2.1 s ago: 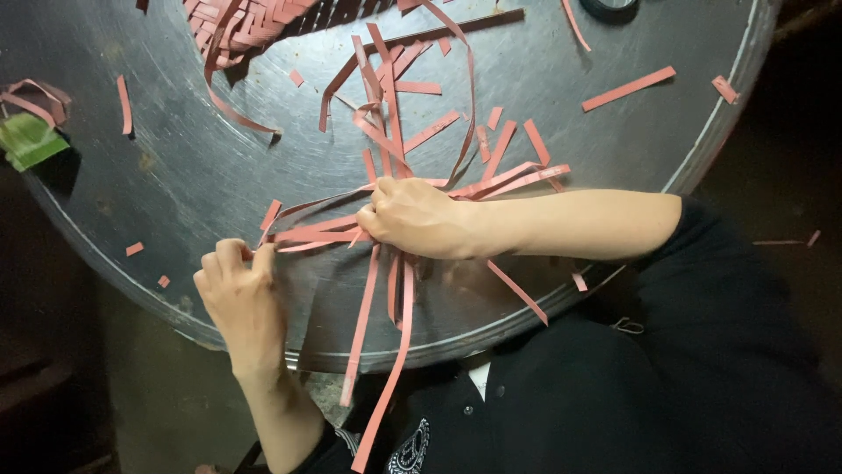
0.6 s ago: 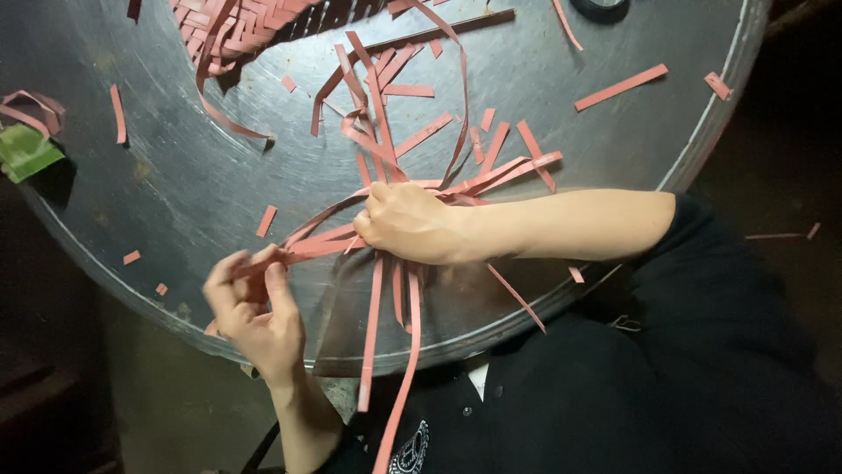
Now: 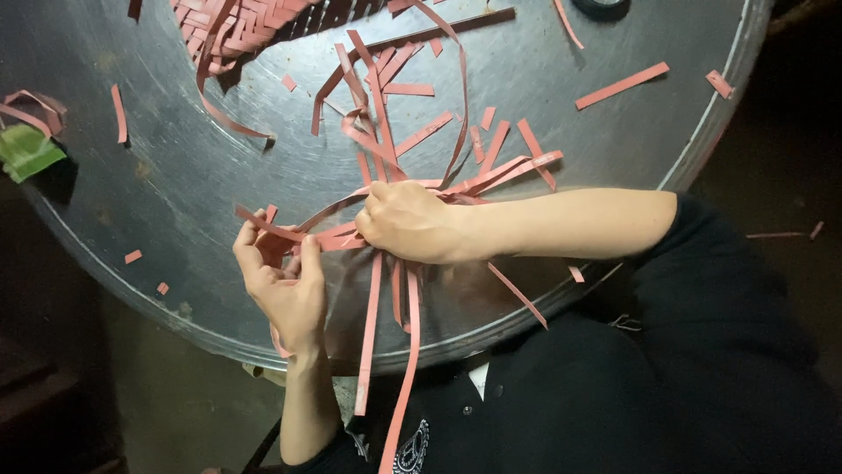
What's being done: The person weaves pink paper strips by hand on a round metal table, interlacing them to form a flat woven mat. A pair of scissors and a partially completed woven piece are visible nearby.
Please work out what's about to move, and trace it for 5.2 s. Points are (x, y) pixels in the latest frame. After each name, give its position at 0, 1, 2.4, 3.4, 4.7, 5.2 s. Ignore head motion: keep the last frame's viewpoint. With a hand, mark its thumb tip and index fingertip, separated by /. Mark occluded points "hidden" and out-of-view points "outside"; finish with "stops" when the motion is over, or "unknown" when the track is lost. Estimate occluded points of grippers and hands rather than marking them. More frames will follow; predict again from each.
left hand: (311, 234)/(256, 212) (361, 245)/(328, 227) (404, 250)/(378, 227) (398, 260)/(366, 206) (397, 260)/(361, 224) (375, 246)/(352, 220)
right hand: (375, 221)/(378, 218) (371, 219)/(377, 217) (391, 204)/(377, 211) (400, 219)/(367, 200) (396, 214)/(397, 215) (392, 214)/(391, 213)

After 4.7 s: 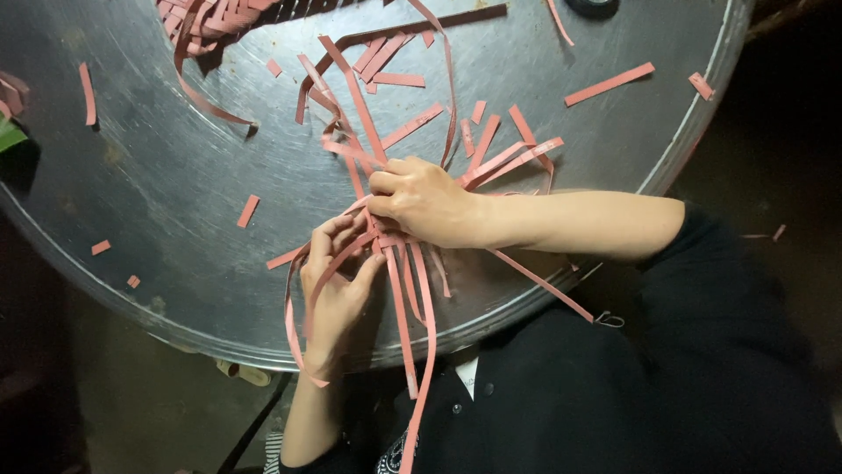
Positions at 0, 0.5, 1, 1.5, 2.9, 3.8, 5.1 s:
pink paper strip weave in progress: (387, 220) (386, 222) (388, 221) (385, 220) (383, 223) (371, 226) (376, 222)
left hand: (386, 254)/(350, 216) (363, 239)/(340, 212) (270, 295)/(209, 277) (383, 271)/(354, 198) (358, 181)/(346, 174) (337, 234)/(341, 223) (359, 242)/(348, 213)
right hand: (384, 208)/(385, 209) (381, 207)/(379, 206) (389, 195)/(380, 206) (377, 214)/(375, 205) (372, 215)/(370, 209) (362, 221)/(356, 209) (376, 190)/(359, 189)

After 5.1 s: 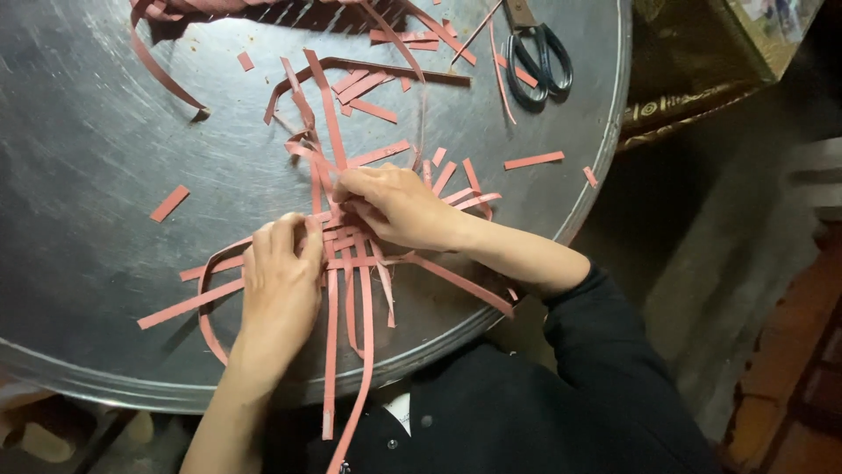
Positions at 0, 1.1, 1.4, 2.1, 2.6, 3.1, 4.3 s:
left hand: (318, 256)/(313, 224) (329, 250)/(324, 240) (329, 252)/(323, 250) (322, 254)/(324, 235) (321, 253)/(325, 231) (322, 252)/(321, 242) (317, 258)/(328, 234)
right hand: (352, 205)/(338, 200) (331, 175)/(303, 161) (334, 175)/(307, 188) (329, 145)/(322, 148) (332, 167)/(337, 161) (311, 197)/(319, 193) (318, 186)/(311, 182)

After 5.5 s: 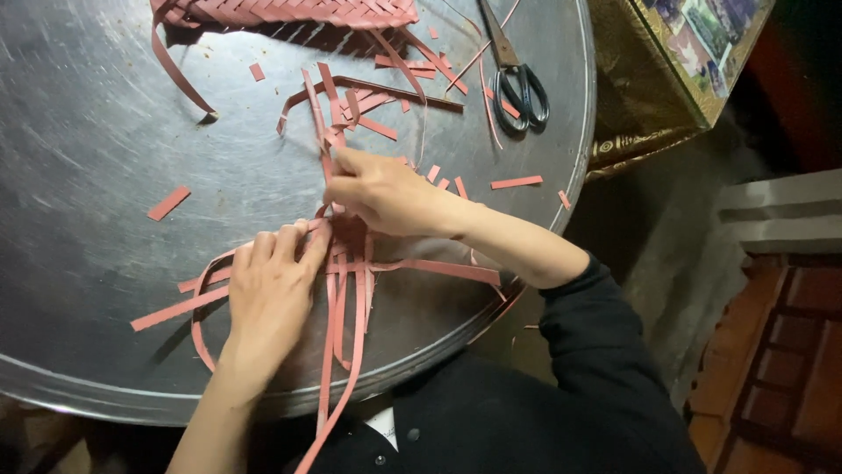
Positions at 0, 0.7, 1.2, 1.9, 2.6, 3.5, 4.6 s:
pink paper strip weave in progress: (345, 242) (348, 243) (361, 240) (353, 238) (360, 237) (354, 243) (350, 251)
left hand: (306, 262)/(324, 235) (326, 262)/(317, 220) (333, 274)/(341, 224) (349, 277)/(342, 212) (349, 279)/(335, 202) (355, 287)/(335, 209) (342, 292)/(323, 245)
right hand: (344, 194)/(335, 201) (368, 219)/(350, 220) (372, 218)/(366, 217) (359, 217)/(358, 217) (373, 202)/(345, 185) (356, 226)/(357, 218) (352, 241)/(356, 228)

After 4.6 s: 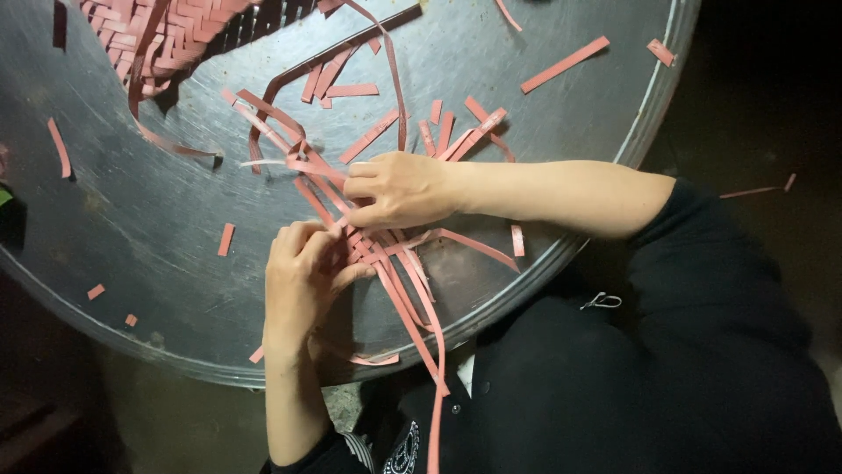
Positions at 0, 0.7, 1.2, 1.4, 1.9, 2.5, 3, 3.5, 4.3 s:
pink paper strip weave in progress: (363, 237) (357, 240) (366, 239) (364, 240) (356, 252) (354, 251) (348, 268) (354, 262) (351, 261)
left hand: (374, 275)/(337, 239) (370, 271)/(325, 248) (375, 275)/(344, 245) (376, 277)/(348, 246) (354, 277)/(338, 247) (347, 297)/(340, 273) (348, 296)/(321, 276) (351, 288)/(330, 269) (337, 282)/(317, 244)
right hand: (355, 231)/(359, 214) (357, 215)/(356, 211) (361, 209)/(347, 215) (360, 209)/(348, 216) (364, 226)/(350, 227) (369, 229)/(318, 201) (365, 236)/(308, 224) (368, 231)/(322, 224) (367, 236)/(339, 228)

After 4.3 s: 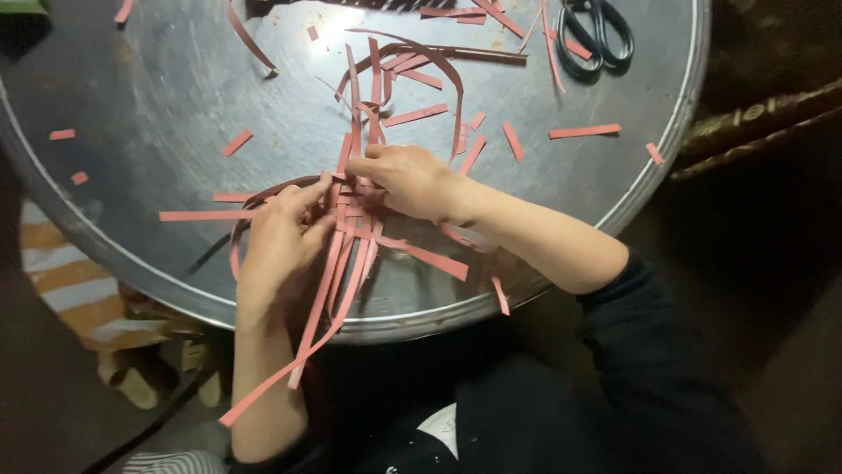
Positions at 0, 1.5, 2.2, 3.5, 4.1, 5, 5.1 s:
pink paper strip weave in progress: (353, 211) (354, 210) (357, 208) (369, 206) (361, 211) stops
left hand: (332, 222)/(332, 176) (327, 210)/(349, 177) (335, 211)/(348, 182) (343, 211)/(376, 191) (323, 206)/(335, 166) (321, 202)/(338, 173) (321, 202)/(340, 173)
right hand: (377, 196)/(356, 176) (377, 199)/(363, 186) (388, 206)/(371, 178) (409, 198)/(407, 190) (397, 211)/(392, 200) stops

